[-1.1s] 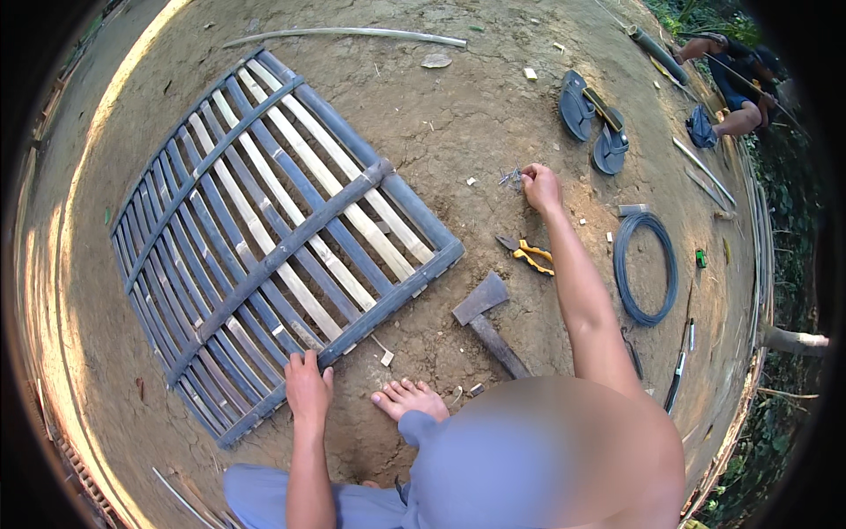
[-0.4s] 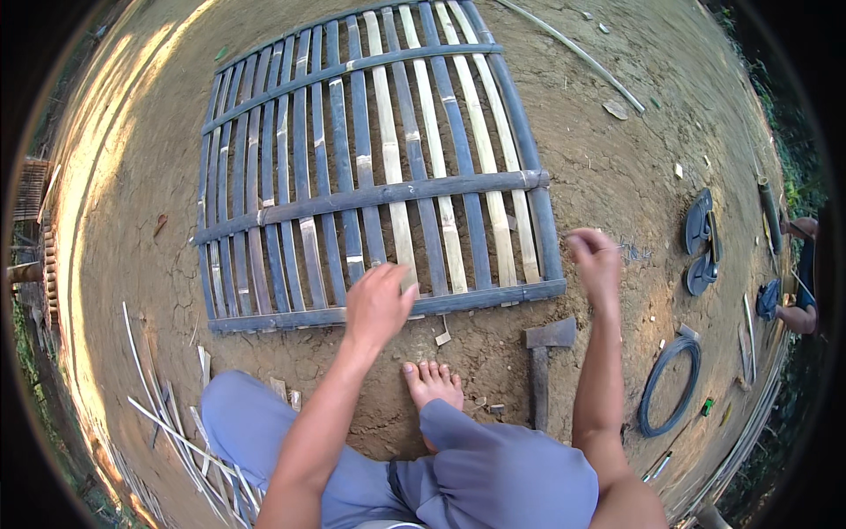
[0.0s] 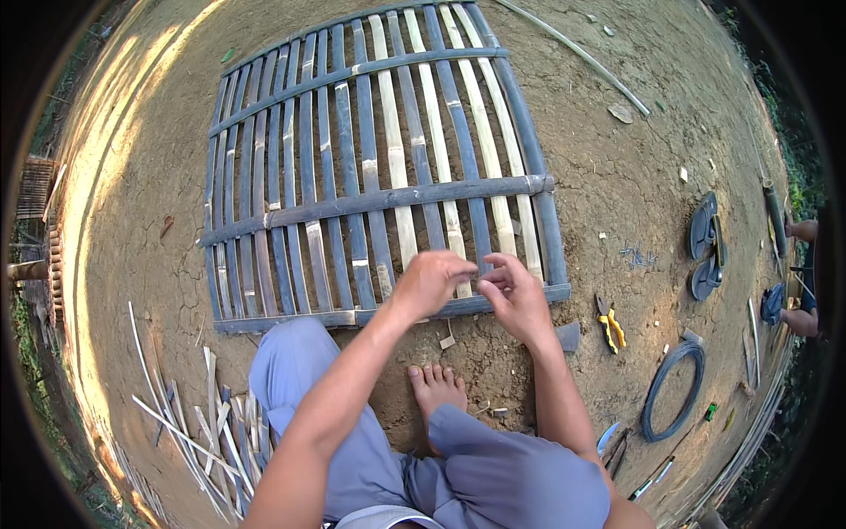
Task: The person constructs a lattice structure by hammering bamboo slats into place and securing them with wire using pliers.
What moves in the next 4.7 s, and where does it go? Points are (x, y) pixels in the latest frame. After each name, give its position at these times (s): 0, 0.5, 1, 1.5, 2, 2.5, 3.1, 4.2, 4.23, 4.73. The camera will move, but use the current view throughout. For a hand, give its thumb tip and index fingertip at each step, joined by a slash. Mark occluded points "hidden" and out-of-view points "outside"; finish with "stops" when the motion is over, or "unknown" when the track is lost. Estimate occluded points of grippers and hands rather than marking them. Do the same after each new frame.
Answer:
axe with wooden handle: (567, 339) (545, 362) (531, 331) (512, 258) (523, 213) (500, 212) (446, 184) (440, 174) stops
small metal nail: (476, 276) (424, 187) (425, 189) (465, 183) (475, 183) (423, 192) stops
left hand: (465, 273)/(470, 263) (420, 185)/(419, 184) (424, 190)/(423, 187) (465, 185)/(462, 182) (476, 184)/(473, 182) (424, 189)/(421, 189) (427, 191)/(423, 189) (429, 193)/(427, 192) (430, 193)/(427, 192) (386, 157)/(372, 149)
right hand: (489, 285)/(492, 264) (534, 396)/(553, 391) (512, 371)/(524, 353) (497, 298)/(512, 278) (511, 256)/(532, 234) (494, 257)/(512, 233) (461, 236)/(475, 198) (460, 222)/(468, 185) (459, 222)/(468, 185) (462, 225)/(475, 186)

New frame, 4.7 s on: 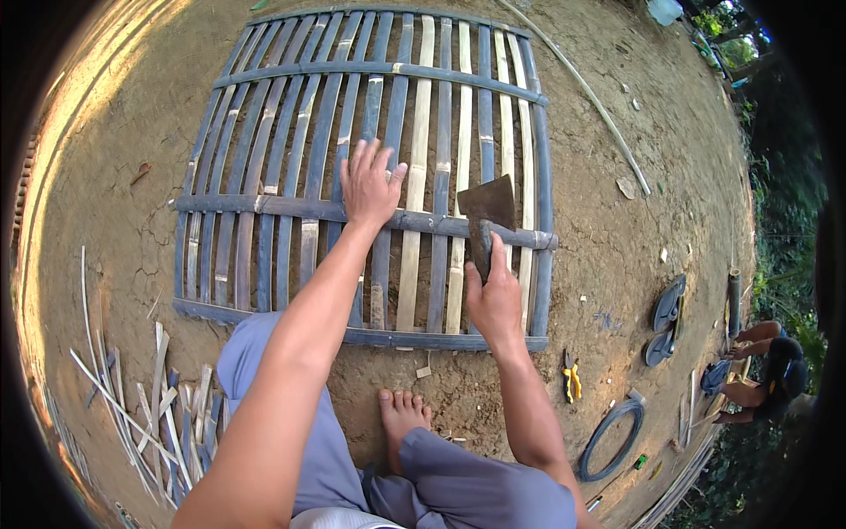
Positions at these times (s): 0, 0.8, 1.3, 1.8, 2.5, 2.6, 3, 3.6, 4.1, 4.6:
axe with wooden handle: (484, 225) (544, 235) (491, 225) (501, 212) (471, 211) (548, 232) (538, 243) (515, 201) (469, 212) (590, 278)
left hand: (407, 174)/(394, 161) (405, 172)/(383, 147) (404, 173)/(386, 149) (405, 171)/(390, 147) (398, 171)/(385, 144) (401, 173)/(389, 145) (404, 171)/(390, 141) (402, 169)/(387, 138) (399, 168)/(383, 136) (426, 263)/(421, 239)
right hand: (473, 269)/(495, 235) (487, 264)/(522, 236) (467, 264)/(492, 226) (467, 258)/(486, 219) (473, 251)/(489, 215) (479, 255)/(501, 221) (475, 257)/(500, 226) (478, 246)/(500, 219) (472, 256)/(488, 243) (578, 275)/(587, 273)

